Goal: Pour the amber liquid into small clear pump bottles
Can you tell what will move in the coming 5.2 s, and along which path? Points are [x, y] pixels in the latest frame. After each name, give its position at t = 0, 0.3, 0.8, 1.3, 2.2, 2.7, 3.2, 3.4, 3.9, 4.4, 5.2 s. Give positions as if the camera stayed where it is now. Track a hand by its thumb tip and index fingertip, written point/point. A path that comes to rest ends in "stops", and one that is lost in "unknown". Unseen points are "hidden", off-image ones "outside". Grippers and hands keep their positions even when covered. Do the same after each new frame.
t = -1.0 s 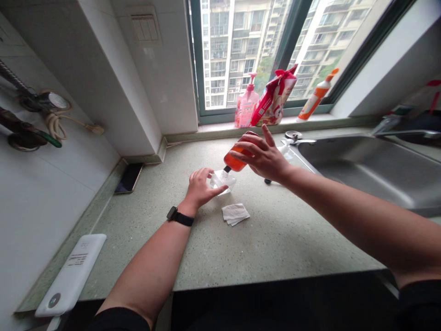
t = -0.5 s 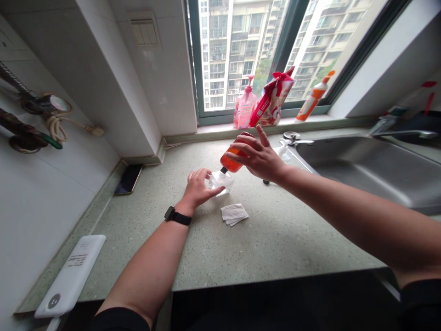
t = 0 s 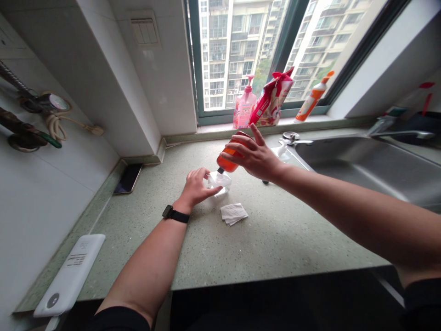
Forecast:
amber liquid bottle: [231, 156] [229, 156] [229, 157] [234, 160] [242, 163] [250, 165] [245, 170] stops
white pump head with tube: hidden hidden hidden hidden [289, 183] [289, 183] [289, 183] [289, 183] [284, 181] [280, 160] [244, 153]
left hand: [221, 188]/[210, 179] [221, 188]/[210, 179] [222, 187]/[210, 179] [221, 189]/[211, 179] [217, 187]/[210, 176] [212, 186]/[205, 175] [211, 186]/[204, 175] [213, 185]/[204, 172] [207, 173]/[203, 165] [207, 173]/[204, 166] [217, 188]/[209, 173]
right hand: [237, 157]/[219, 158] [236, 156]/[219, 158] [234, 159]/[216, 158] [244, 161]/[222, 157] [241, 173]/[245, 150] [242, 175]/[249, 157] [240, 180]/[245, 158] [263, 159]/[259, 156] [285, 188]/[283, 182] [280, 166]/[277, 161] [241, 158]/[243, 152]

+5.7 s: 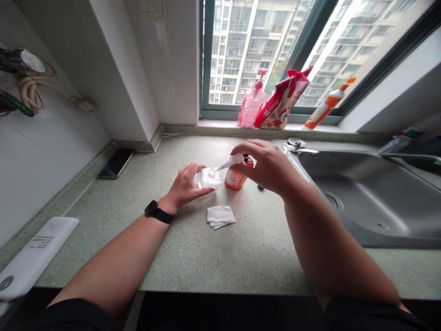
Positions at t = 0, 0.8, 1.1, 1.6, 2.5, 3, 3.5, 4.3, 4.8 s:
small clear square bottle: [209, 178] [210, 179] [210, 180] [210, 180] [211, 185] [213, 186] [212, 182] [211, 175] [212, 174]
white pump head with tube: [234, 160] [242, 160] [239, 161] [227, 170] [219, 177] [224, 180] [224, 174] [222, 173] [225, 169]
left hand: [215, 190]/[207, 172] [217, 192]/[210, 171] [218, 192]/[210, 171] [219, 192]/[209, 170] [219, 195]/[214, 172] [220, 198]/[216, 174] [220, 195]/[212, 169] [219, 192]/[210, 164] [218, 191]/[209, 164]
right hand: [232, 165]/[233, 158] [233, 166]/[237, 161] [231, 168]/[234, 163] [225, 174]/[220, 170] [221, 178]/[215, 181] [218, 184]/[218, 181] [218, 172]/[221, 174] [215, 175]/[212, 167] [222, 166]/[221, 171]

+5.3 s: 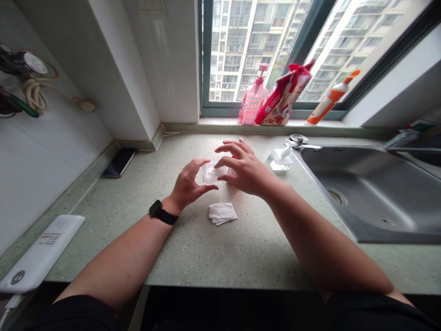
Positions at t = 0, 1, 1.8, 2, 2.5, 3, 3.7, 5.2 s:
amber liquid bottle: [238, 170] [238, 170] [238, 170] [238, 170] [238, 170] [238, 170] [238, 170] [213, 168]
small clear square bottle: [212, 173] [220, 170] [307, 170] [297, 174] [295, 174] [294, 173] [305, 161] [305, 161]
white pump head with tube: [223, 170] [224, 166] [306, 157] [300, 163] [299, 163] [299, 162] hidden hidden
small black bottle cap: hidden [265, 182] [265, 182] [265, 182] [265, 182] [265, 182] [265, 182] [241, 164]
left hand: [220, 190]/[211, 162] [206, 184]/[200, 156] [201, 166]/[203, 162] [203, 167]/[206, 165] [203, 167]/[207, 169] [204, 167]/[208, 172] [212, 176]/[209, 168] [217, 183]/[210, 165]
right hand: [219, 175]/[214, 170] [212, 171]/[213, 166] [302, 166]/[300, 163] [300, 173]/[295, 167] [301, 171]/[295, 164] [300, 171]/[295, 166] [241, 170]/[242, 140] [240, 168]/[233, 167]

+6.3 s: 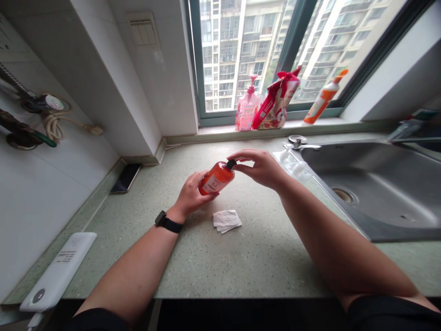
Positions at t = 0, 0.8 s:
right hand: [230, 167]/[226, 162] [237, 162]/[235, 163]

